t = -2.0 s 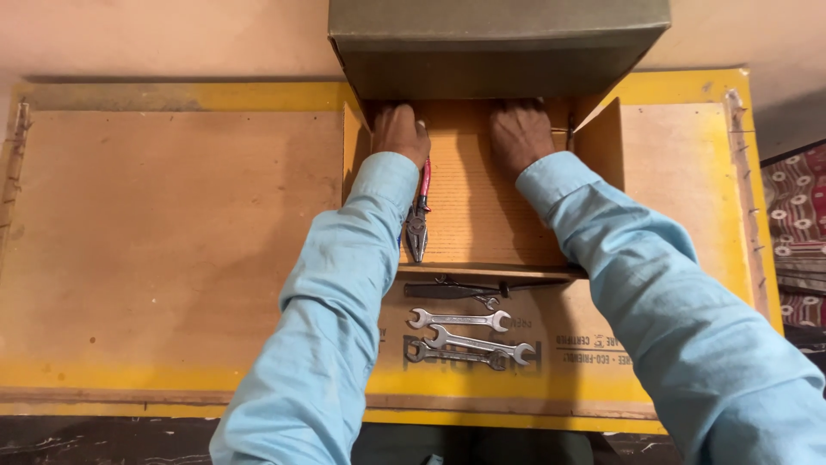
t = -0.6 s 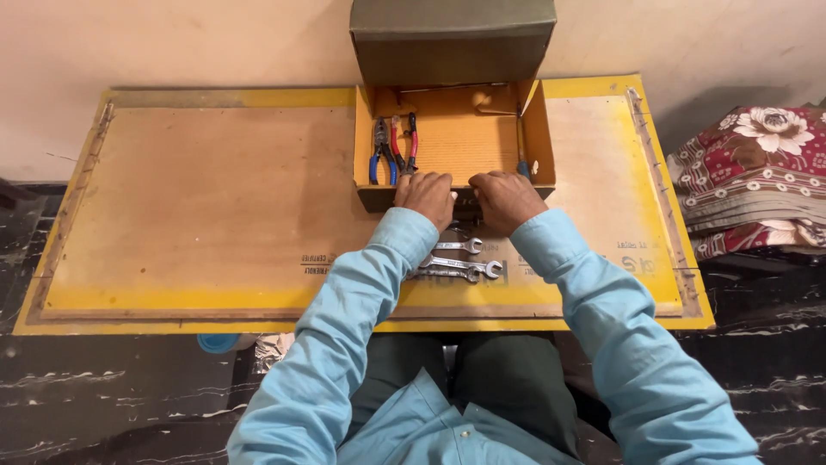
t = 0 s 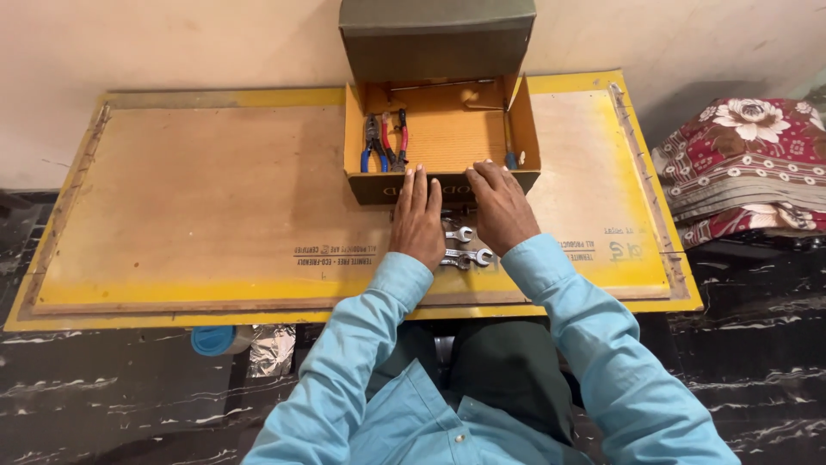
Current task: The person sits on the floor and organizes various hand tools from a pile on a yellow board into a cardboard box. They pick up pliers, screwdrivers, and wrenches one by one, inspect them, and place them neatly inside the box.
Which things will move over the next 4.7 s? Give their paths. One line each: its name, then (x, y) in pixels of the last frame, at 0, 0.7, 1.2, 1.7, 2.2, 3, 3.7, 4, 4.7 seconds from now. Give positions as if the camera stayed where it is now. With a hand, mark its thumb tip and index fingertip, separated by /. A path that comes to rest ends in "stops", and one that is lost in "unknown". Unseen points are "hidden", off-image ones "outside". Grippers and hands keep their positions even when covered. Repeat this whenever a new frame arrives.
metal valve with flat round head: hidden (483, 211) (483, 216) (461, 239) (450, 264) (451, 272) stops
left hand: (433, 217)/(433, 178) (448, 262)/(434, 228) (446, 262)/(431, 229) (441, 248)/(436, 227) (440, 246)/(444, 229) (441, 249)/(449, 242) (443, 249)/(455, 241) stops
right hand: (485, 199)/(472, 169) (491, 223)/(493, 205) (489, 222)/(494, 214) (472, 240)/(471, 236) (446, 272)/(441, 265) (455, 272)/(440, 259) (450, 277)/(443, 268) stops

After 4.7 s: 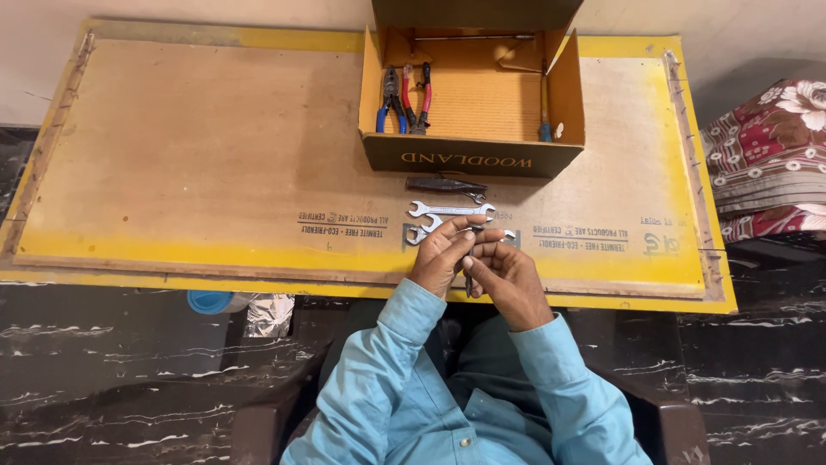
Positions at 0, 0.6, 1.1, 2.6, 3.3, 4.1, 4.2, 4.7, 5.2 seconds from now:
metal valve with flat round head: (470, 260) (480, 165) (467, 94) (444, 122) (442, 119) stops
left hand: (468, 231)/(483, 218) (470, 167)/(481, 150) (456, 115)/(461, 99) (431, 126)/(433, 114) (448, 94)/(450, 90) (451, 172)/(463, 136) (449, 180)/(460, 142) (446, 211)/(448, 177) (454, 219)/(422, 166)
right hand: (467, 262)/(465, 256) (479, 170)/(475, 162) (463, 91)/(465, 94) (443, 136)/(457, 131) (468, 123)/(480, 113) (509, 176)/(507, 149) (507, 179)/(505, 157) (464, 198)/(466, 180) (459, 192)/(464, 178)

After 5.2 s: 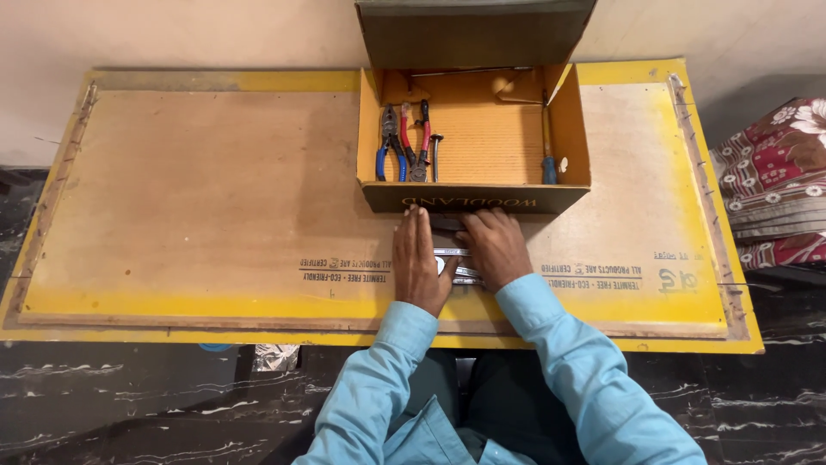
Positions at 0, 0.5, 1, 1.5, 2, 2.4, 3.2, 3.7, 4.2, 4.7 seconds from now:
dark flat metal chisel: (447, 223) (456, 245) (463, 256) (468, 263) (470, 269) (480, 270) (483, 267) (488, 204) (476, 136) (463, 153)
left hand: (457, 259)/(421, 210) (428, 243)/(411, 212) (439, 248)/(433, 225) (446, 247)/(434, 231) (447, 244)/(444, 238) (457, 249)/(461, 233) (470, 235)/(467, 218) (477, 209)/(470, 181) (463, 150)/(457, 121) (442, 160)/(442, 136)
right hand: (460, 233)/(465, 217) (472, 256)/(475, 243) (481, 262)/(478, 273) (476, 275)/(476, 262) (474, 280)/(473, 277) (480, 281)/(473, 279) (484, 259)/(473, 259) (484, 198)/(484, 197) (472, 126)/(477, 137) (456, 151)/(473, 155)

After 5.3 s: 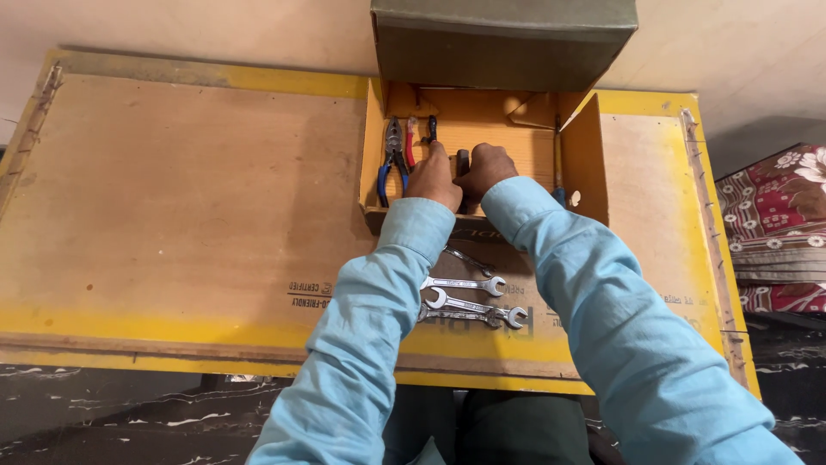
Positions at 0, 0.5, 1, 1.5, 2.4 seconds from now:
left hand: (448, 187)/(432, 146) (448, 189)/(432, 145) (457, 165)/(455, 146) (475, 208)/(472, 202) (452, 326)/(438, 283)
right hand: (456, 185)/(477, 180) (455, 183)/(475, 178) (467, 177)/(480, 168) (493, 213)/(492, 211) (499, 337)/(500, 315)

